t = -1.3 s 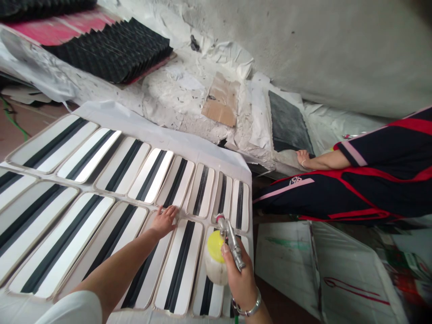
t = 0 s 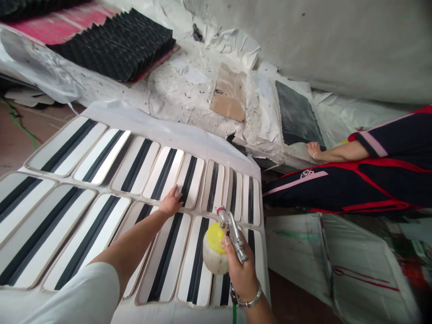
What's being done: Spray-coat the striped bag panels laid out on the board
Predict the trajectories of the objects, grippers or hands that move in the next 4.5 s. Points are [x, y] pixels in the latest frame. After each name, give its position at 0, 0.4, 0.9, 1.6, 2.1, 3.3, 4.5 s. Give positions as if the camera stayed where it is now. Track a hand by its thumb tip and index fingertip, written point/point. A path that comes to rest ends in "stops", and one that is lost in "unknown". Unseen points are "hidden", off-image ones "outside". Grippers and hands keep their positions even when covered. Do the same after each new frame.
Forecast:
spray gun with yellow-lidded cup: [221, 243] [224, 257] [213, 258] [221, 246] [221, 240] [210, 216] [191, 206]
left hand: [180, 203]/[181, 195] [179, 202]/[180, 195] [179, 203]/[180, 194] [194, 214]/[200, 203] [197, 216]/[199, 206] [180, 201]/[181, 184] [178, 177]/[183, 169]
right hand: [225, 241]/[223, 232] [227, 255]/[223, 244] [219, 261]/[217, 250] [228, 250]/[226, 241] [226, 240]/[225, 233] [215, 210]/[213, 208] [195, 204]/[196, 198]

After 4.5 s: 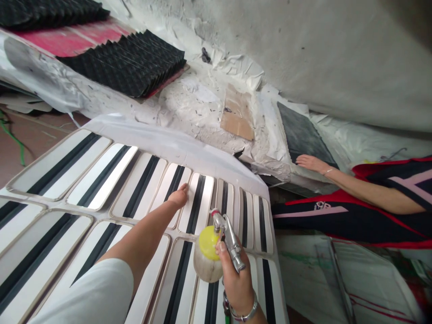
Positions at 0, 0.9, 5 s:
spray gun with yellow-lidded cup: [215, 248] [206, 280] hidden
left hand: [186, 198]/[190, 188] [172, 206]/[175, 197] unknown
right hand: [220, 246]/[219, 235] [210, 278]/[208, 262] unknown

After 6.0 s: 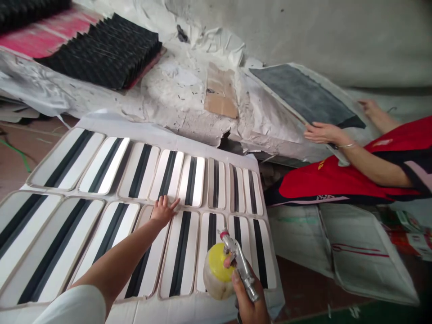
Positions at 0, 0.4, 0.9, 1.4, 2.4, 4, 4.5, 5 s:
spray gun with yellow-lidded cup: hidden [223, 256] [226, 255] [227, 260] [224, 275] [206, 287] [211, 282] [215, 277]
left hand: [175, 212]/[177, 198] [176, 210]/[189, 199] [179, 211]/[192, 202] [180, 212]/[191, 203] [173, 212]/[164, 195] stops

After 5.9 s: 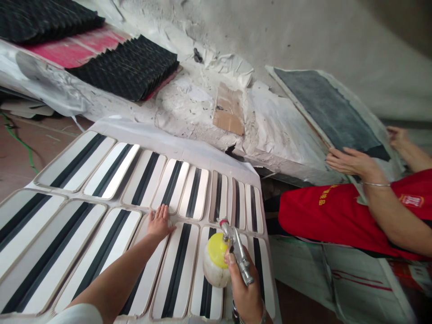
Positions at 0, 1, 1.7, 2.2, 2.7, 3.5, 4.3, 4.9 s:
spray gun with yellow-lidded cup: [223, 254] [219, 258] [224, 288] hidden hidden [193, 230] [182, 222] [179, 220]
right hand: [230, 258]/[228, 246] [226, 263]/[223, 248] [232, 287]/[229, 270] unknown

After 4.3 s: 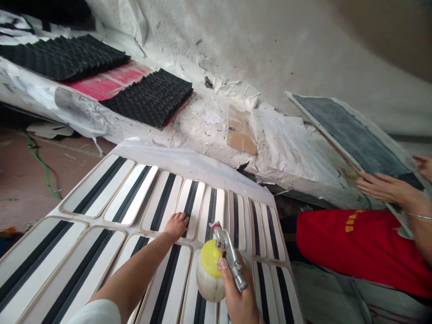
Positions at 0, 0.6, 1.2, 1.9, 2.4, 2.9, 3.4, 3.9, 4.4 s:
spray gun with yellow-lidded cup: [217, 263] [214, 260] [204, 262] [203, 253] [212, 255] [212, 282] [212, 318] outside outside
left hand: [185, 229]/[188, 218] [170, 229]/[172, 218] [167, 233]/[172, 219] [172, 235]/[180, 220] [177, 238]/[187, 231] [175, 238]/[185, 231] [172, 238]/[177, 236] [168, 247]/[171, 237] [167, 248]/[170, 235]
right hand: [222, 265]/[225, 248] [219, 261]/[218, 247] [211, 260]/[208, 249] [207, 245]/[206, 240] [217, 246]/[216, 241] [218, 276]/[216, 265] [216, 317]/[214, 298] outside/[214, 317] outside

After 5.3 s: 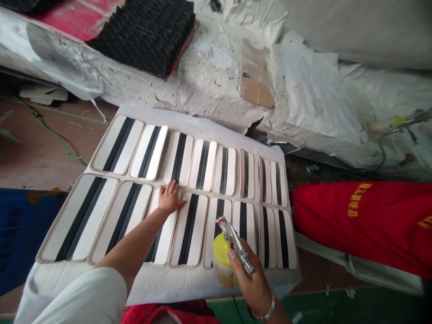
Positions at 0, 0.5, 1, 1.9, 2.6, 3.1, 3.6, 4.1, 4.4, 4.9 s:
spray gun with yellow-lidded cup: [228, 254] [223, 252] [216, 238] [215, 222] [218, 200] [217, 231] [219, 216] [222, 198] [224, 208] [222, 220]
right hand: [231, 252]/[227, 237] [227, 251]/[222, 239] [219, 239]/[215, 229] [219, 220]/[217, 208] [222, 201]/[219, 195] [218, 226]/[215, 221] [223, 216]/[220, 205] [227, 199]/[224, 192] [227, 206]/[223, 201] [226, 221]/[223, 211]

